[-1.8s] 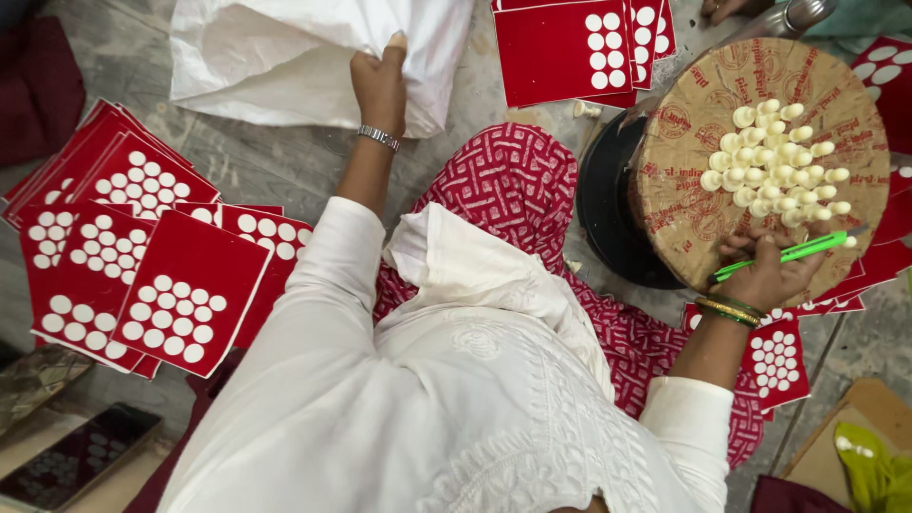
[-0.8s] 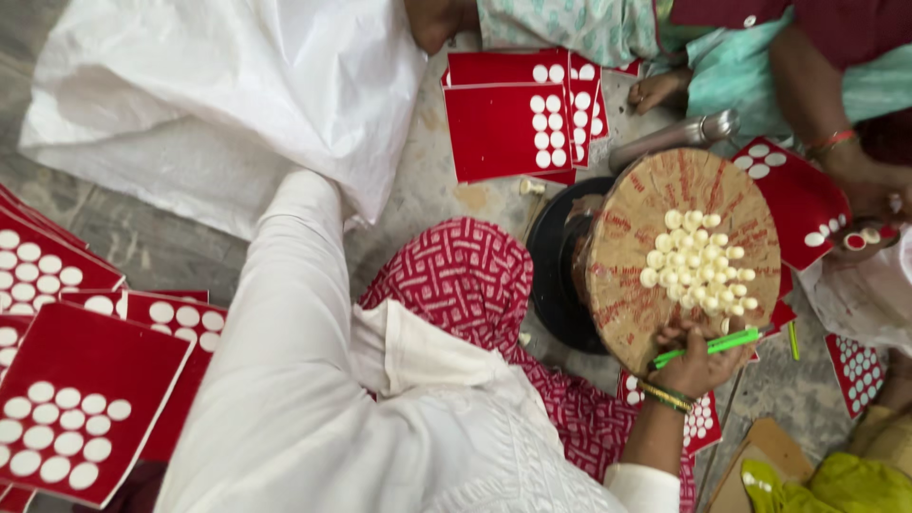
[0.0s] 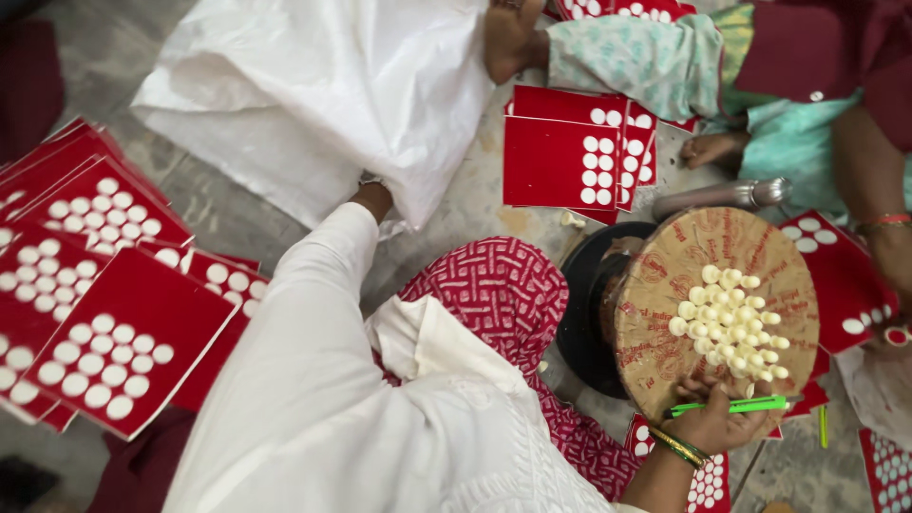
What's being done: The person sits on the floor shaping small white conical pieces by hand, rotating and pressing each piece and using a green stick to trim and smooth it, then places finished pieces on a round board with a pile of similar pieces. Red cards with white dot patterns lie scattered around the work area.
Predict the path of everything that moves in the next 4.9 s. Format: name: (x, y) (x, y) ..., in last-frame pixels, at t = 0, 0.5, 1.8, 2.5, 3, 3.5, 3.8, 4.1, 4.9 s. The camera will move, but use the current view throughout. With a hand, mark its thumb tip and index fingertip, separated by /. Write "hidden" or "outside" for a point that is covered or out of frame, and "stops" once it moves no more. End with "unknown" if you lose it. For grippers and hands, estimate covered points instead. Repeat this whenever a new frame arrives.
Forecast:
green craft knife: (734, 406) (734, 420) (738, 436) (754, 450) (741, 458) (622, 420) (634, 439) (636, 449) (629, 436)
white plastic sack: (314, 93) (326, 128) stops
handful of white chess pawns: hidden (342, 183) (606, 378) (614, 384) (590, 389) (573, 395) (562, 403) (558, 419) (561, 385)
white chess pawn: hidden hidden hidden hidden hidden hidden (596, 435) (598, 457) (642, 454)
left hand: (399, 167)/(383, 146) (357, 166)/(342, 160) (631, 370)/(638, 375) (631, 375)/(636, 384) (611, 380)/(616, 388) (594, 405)/(602, 398) (580, 414)/(588, 410) (569, 432)/(573, 429) (583, 381)/(577, 384)
right hand: (716, 385)/(766, 379) (716, 403)/(774, 405) (725, 415)/(775, 410) (749, 431)/(769, 421) (734, 436)/(731, 429) (600, 415)/(607, 411) (605, 436)/(608, 430) (612, 454)/(607, 449) (632, 439)/(627, 459)

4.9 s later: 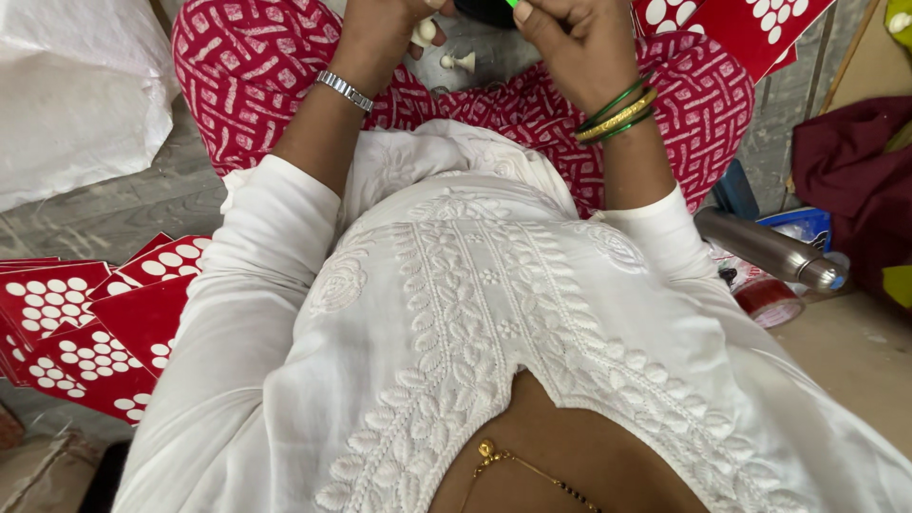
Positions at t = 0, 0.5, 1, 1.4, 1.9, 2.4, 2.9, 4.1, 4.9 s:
green craft knife: (513, 3) outside outside outside outside outside outside (489, 1) outside
handful of white chess pawns: (425, 29) (422, 26) (432, 1) (445, 12) (446, 9) (447, 0) (442, 5) (443, 22) (453, 28)
white chess pawn: (523, 10) (517, 9) outside outside outside outside stops
white chess pawn: hidden hidden hidden hidden hidden hidden (469, 5) (467, 0) outside
left hand: outside/(443, 6) (430, 1)/(439, 5) outside outside outside outside outside outside (475, 8)/(490, 10)
right hand: (517, 4)/(534, 34) (518, 3)/(530, 26) (489, 3)/outside outside outside (455, 18)/outside (470, 3)/outside (469, 22)/outside outside

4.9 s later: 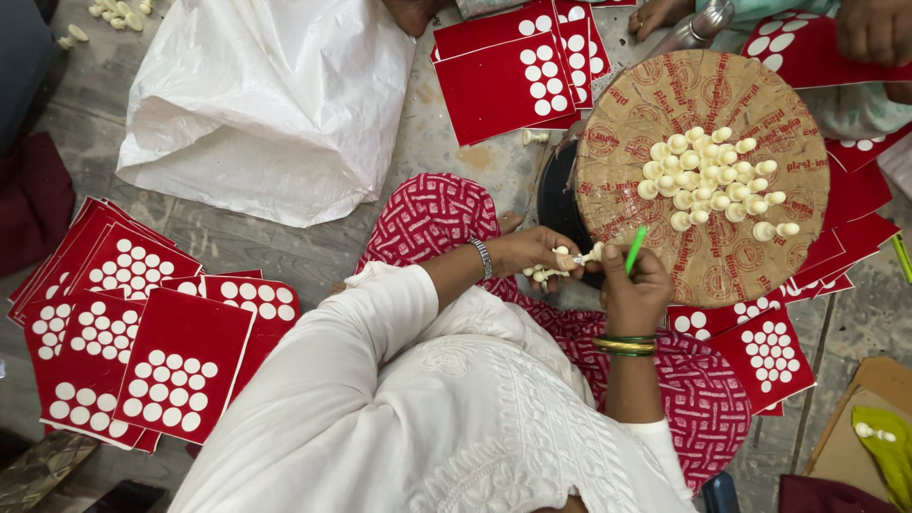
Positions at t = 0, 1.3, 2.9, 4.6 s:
green craft knife: (636, 249) hidden hidden (604, 306)
handful of white chess pawns: (550, 266) (530, 254) (539, 248) (520, 254)
left hand: (572, 264)/(578, 270) (549, 243)/(548, 254) (559, 241)/(560, 245) (552, 244)/(556, 255)
right hand: (605, 247)/(607, 248) (611, 287)/(604, 297) (607, 283)/(604, 295) (586, 283)/(595, 285)

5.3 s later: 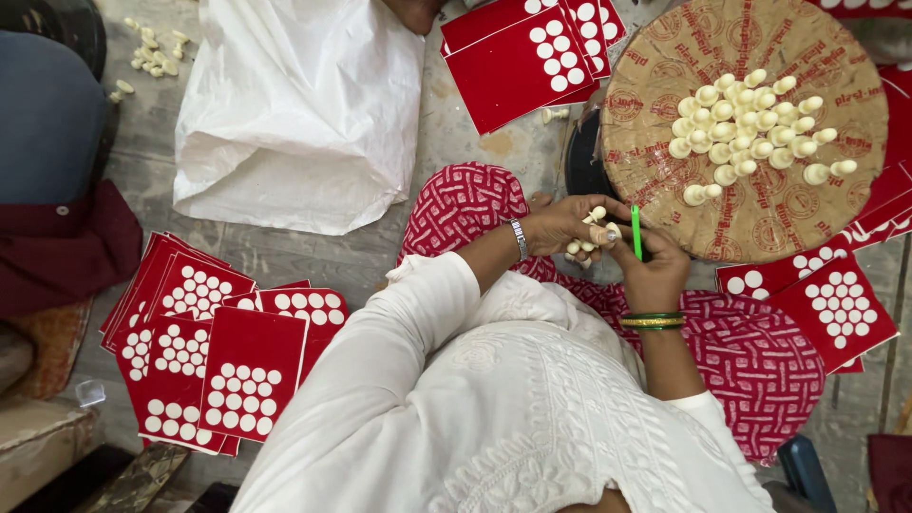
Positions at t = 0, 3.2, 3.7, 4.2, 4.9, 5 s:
green craft knife: (637, 232) hidden hidden hidden (663, 239) (666, 243)
handful of white chess pawns: (590, 237) (547, 233) (547, 232) (555, 222) (592, 244) (591, 246)
white chess pawn: (611, 234) hidden hidden hidden (624, 258) (624, 262)
left hand: (606, 234)/(625, 217) (565, 216)/(561, 231) (562, 219)/(560, 229) (566, 221)/(565, 224) (610, 258)/(620, 251) (611, 261)/(621, 256)

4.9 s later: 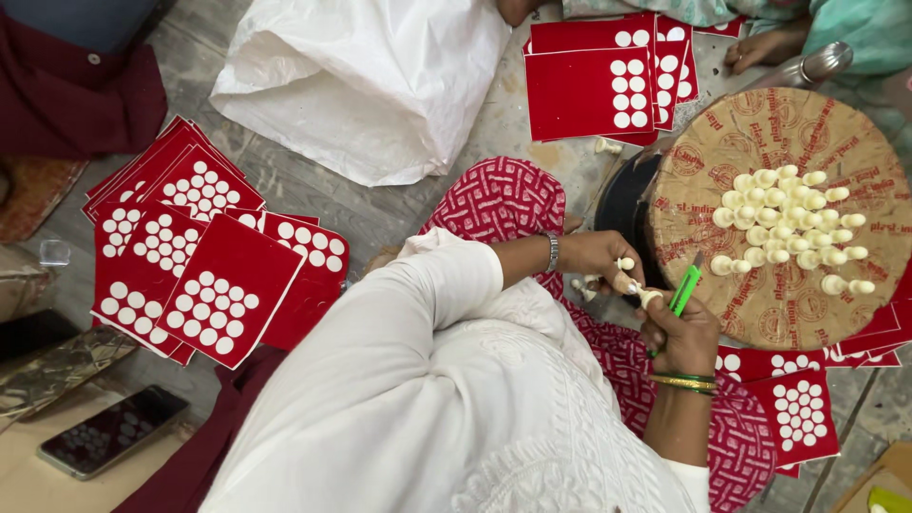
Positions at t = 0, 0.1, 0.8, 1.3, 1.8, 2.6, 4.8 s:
green craft knife: (684, 291) (687, 295) (749, 305) (758, 289) (633, 292) (691, 288) hidden
handful of white chess pawns: (613, 274) (612, 275) (608, 261) (606, 263) (597, 287) (597, 280) (585, 262)
white chess pawn: (646, 295) (645, 299) (718, 296) (736, 282) stops
left hand: (626, 292)/(637, 290) (627, 295)/(637, 293) (639, 247)/(638, 257) (638, 246)/(633, 262) (637, 258)/(632, 293) (629, 283)/(639, 284) (611, 256)/(606, 262)
right hand: (656, 297)/(654, 295) (657, 300)/(652, 298) (701, 298)/(728, 289) (720, 283)/(741, 285) (619, 293)/(640, 280) (663, 283)/(661, 280) unknown

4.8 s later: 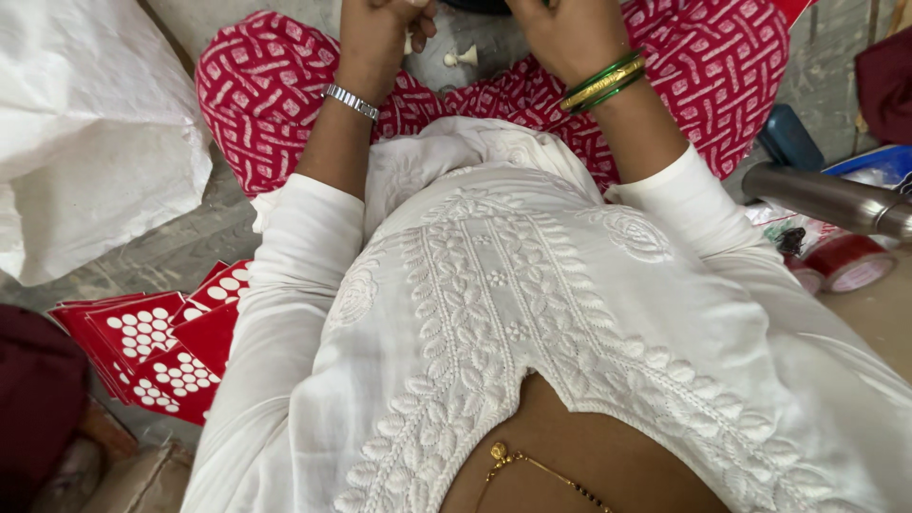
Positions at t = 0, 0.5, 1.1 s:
handful of white chess pawns: (412, 29) (416, 47) (435, 6)
left hand: outside/(429, 1) (436, 7)/outside outside

